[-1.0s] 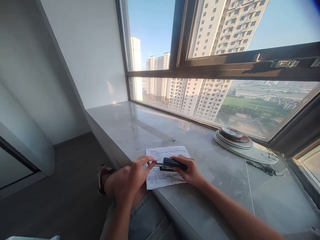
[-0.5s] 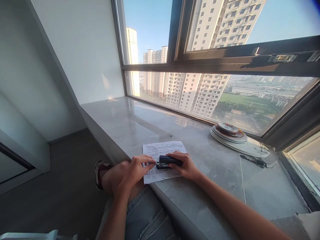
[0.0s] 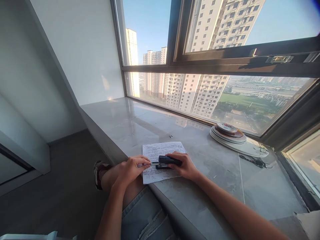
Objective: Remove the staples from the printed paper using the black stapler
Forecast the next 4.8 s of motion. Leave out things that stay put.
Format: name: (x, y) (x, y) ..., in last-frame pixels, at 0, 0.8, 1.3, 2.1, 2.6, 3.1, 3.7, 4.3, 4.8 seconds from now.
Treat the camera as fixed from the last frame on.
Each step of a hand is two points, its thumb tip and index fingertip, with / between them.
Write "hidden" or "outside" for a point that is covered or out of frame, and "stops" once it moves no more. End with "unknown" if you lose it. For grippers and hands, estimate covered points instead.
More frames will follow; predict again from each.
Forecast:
black stapler: (167, 162) (214, 155) (229, 160) (233, 166) (227, 167) (211, 164) (211, 165) (216, 165) (224, 144)
printed paper sheet: (164, 162) (173, 165) (179, 169) (212, 199) stops
left hand: (150, 165)/(152, 165) (153, 156)/(154, 154) (173, 163)/(172, 155) (182, 171)/(183, 160) (182, 171)/(182, 161) (182, 171)/(183, 161) (182, 171)/(182, 161) (182, 171)/(182, 161) (185, 172)/(184, 162)
right hand: (169, 165)/(165, 157) (191, 150)/(188, 142) (200, 152)/(195, 144) (189, 152)/(184, 145) (185, 150)/(181, 146) (181, 143)/(184, 151) (181, 145)/(185, 152) (179, 146)/(179, 147) (196, 136)/(196, 134)

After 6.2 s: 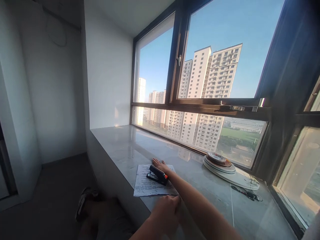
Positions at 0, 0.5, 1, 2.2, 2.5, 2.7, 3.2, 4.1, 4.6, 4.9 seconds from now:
black stapler: (158, 175) (158, 175) (158, 175) (168, 175) (167, 176) (167, 177) (167, 178) (165, 178) (163, 174) (160, 172)
printed paper sheet: (155, 181) (146, 181) (143, 181) (165, 182) stops
right hand: (153, 166)/(151, 161) (143, 167)/(139, 162) (141, 168)/(138, 161) (165, 183)/(162, 173) (166, 179)/(160, 171) (169, 171)/(162, 169) (174, 174)/(164, 172) (174, 175)/(163, 172) (165, 179)/(162, 174) (161, 173)/(158, 169)

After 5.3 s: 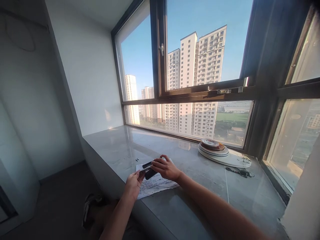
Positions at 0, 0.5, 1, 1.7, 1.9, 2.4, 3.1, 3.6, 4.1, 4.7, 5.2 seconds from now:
black stapler: (151, 169) (156, 164) (159, 173) (160, 173) (160, 173) (160, 173) (160, 173) (159, 172) stops
small strip of staples: (137, 159) (137, 159) (137, 159) (137, 159) (137, 159) (136, 160) (141, 151) (141, 164) (144, 177) (148, 175) hidden
small strip of staples: hidden (135, 169) (137, 169) (158, 158) (169, 157) (165, 157) stops
left hand: (140, 170)/(141, 169) (136, 170)/(138, 168) (140, 168)/(140, 167) (143, 160)/(145, 160) (138, 155)/(140, 156) (138, 161)/(138, 161) (142, 153)/(143, 150) (142, 165)/(145, 162) (147, 176)/(148, 174) (148, 177)/(148, 174) (145, 178)/(146, 174)
right hand: (157, 169)/(150, 168) (159, 167)/(157, 162) (160, 169)/(159, 167) (160, 159)/(158, 158) (169, 155)/(169, 155) (167, 158)/(165, 157) (162, 171)/(158, 167) (162, 172)/(158, 169) (162, 171)/(158, 169) (163, 171)/(159, 168) (161, 169)/(157, 166)

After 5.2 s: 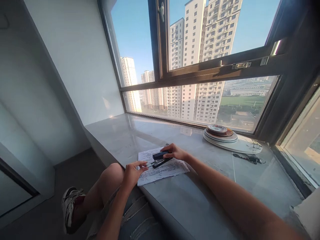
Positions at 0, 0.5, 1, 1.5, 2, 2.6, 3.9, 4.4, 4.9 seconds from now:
black stapler: (161, 159) (152, 165) (180, 160) (142, 172) (142, 172) (142, 172) (187, 151) (176, 151) (173, 152)
printed paper sheet: (161, 165) (161, 165) (189, 160) (182, 164) (152, 168) (156, 168) (158, 162) stops
left hand: (147, 166)/(147, 162) (143, 163)/(143, 160) (140, 163)/(143, 165) (139, 164)/(143, 165) (123, 162)/(127, 162) (137, 165)/(141, 165) (141, 170)/(146, 166) stops
right hand: (163, 157)/(159, 154) (157, 165)/(156, 160) (184, 148)/(185, 153) (174, 148)/(169, 146) (151, 153)/(144, 149) (163, 154)/(158, 149) (192, 150)/(188, 144) (180, 148)/(176, 144) (173, 145)/(179, 152)

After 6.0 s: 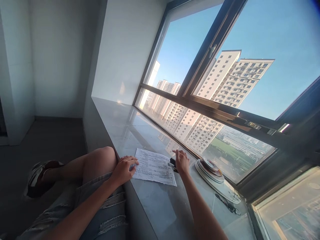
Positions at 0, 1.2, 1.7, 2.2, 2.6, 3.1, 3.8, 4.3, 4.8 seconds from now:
black stapler: (174, 165) (176, 164) (177, 154) (147, 161) (148, 161) (147, 161) (141, 162) (149, 160) (146, 164)
left hand: (134, 166)/(139, 166) (134, 166)/(139, 165) (134, 166)/(139, 165) (131, 165)/(134, 153) (136, 163)/(133, 152) (133, 159)/(133, 154) (130, 154)/(129, 151) (136, 161)/(134, 158) (140, 170)/(135, 163)
right hand: (176, 151)/(172, 153) (179, 162)/(179, 164) (177, 155)/(177, 154) (150, 159)/(147, 158) (154, 158)/(148, 155) (147, 165)/(146, 161) (144, 167)/(140, 162) (141, 170)/(144, 158) (139, 174)/(136, 173)

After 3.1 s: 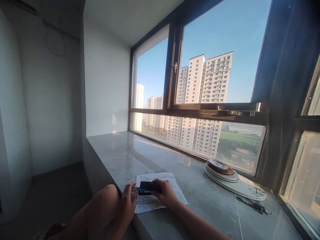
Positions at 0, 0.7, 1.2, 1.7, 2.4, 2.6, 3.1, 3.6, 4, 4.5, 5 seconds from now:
black stapler: (149, 188) (141, 192) (148, 187) (145, 193) (145, 193) (145, 193) (145, 193) (145, 193) (145, 193) (143, 188) (153, 191)
small strip of staples: hidden hidden hidden hidden hidden (155, 167) (149, 166) (136, 186) (137, 191) hidden hidden
left hand: (137, 191)/(136, 185) (132, 186)/(132, 183) (140, 192)/(138, 189) (146, 202)/(140, 195) (135, 193)/(136, 199) (135, 191)/(136, 199) (134, 193)/(136, 197) (137, 197)/(139, 189) (138, 198)/(141, 192) (136, 194)/(139, 191) (138, 195)/(140, 192)
right hand: (153, 192)/(151, 187) (149, 196)/(144, 192) (147, 200)/(147, 185) (146, 206)/(142, 206) (164, 170)/(165, 171) (155, 168)/(155, 168) (150, 169)/(147, 168) (137, 194)/(136, 192) (136, 196)/(139, 192) (146, 194)/(143, 181) (158, 191)/(151, 182)

